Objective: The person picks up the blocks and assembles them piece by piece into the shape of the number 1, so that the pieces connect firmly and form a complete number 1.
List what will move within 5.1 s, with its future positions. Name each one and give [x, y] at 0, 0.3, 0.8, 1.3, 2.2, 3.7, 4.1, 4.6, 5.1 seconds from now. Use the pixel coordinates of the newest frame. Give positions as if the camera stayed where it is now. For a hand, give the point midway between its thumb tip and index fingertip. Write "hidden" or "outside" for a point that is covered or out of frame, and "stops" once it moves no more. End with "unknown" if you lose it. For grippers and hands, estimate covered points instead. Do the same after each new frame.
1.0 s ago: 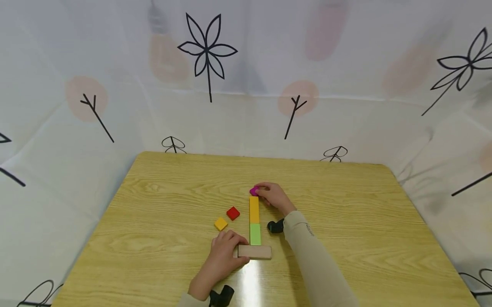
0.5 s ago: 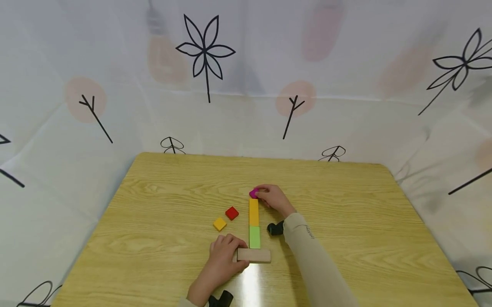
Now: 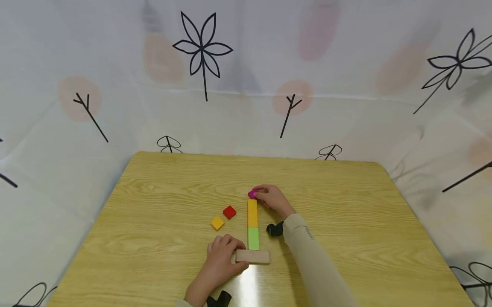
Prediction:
small yellow block: [218, 223] [218, 223] [218, 223] [218, 223] [219, 222] [216, 221] [214, 221] [216, 220] [220, 209]
left hand: [254, 259] [255, 257] [251, 250] [236, 240] [225, 228] [222, 224] [220, 223] [222, 222] [226, 211]

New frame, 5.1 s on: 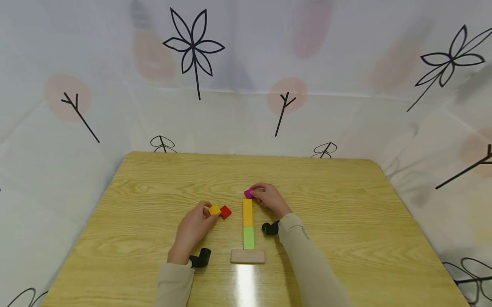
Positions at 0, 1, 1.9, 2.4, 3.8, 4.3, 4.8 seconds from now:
small yellow block: [214, 210] [231, 194] [238, 193] stops
left hand: [221, 211] [238, 196] [243, 193] [246, 194] [246, 194] [235, 195] [228, 198]

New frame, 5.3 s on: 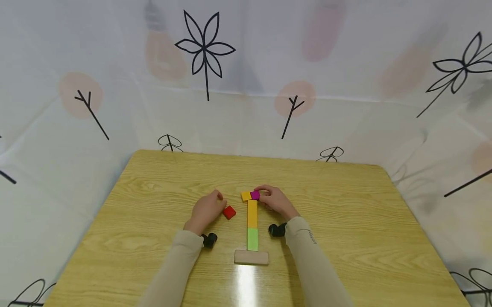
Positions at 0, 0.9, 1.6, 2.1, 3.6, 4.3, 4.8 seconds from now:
small red block: [229, 212] [231, 214] [228, 208] [229, 209] [226, 204] [229, 202] [234, 200]
left hand: [230, 201] [236, 207] [236, 210] [235, 210] [231, 205] [235, 203] [240, 201]

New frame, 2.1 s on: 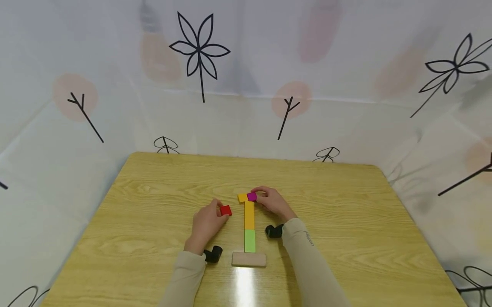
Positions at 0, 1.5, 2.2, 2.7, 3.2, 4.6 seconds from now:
small red block: [225, 211] [222, 206] [226, 204] [230, 201] stops
left hand: [232, 212] [228, 207] [231, 205] [236, 203] stops

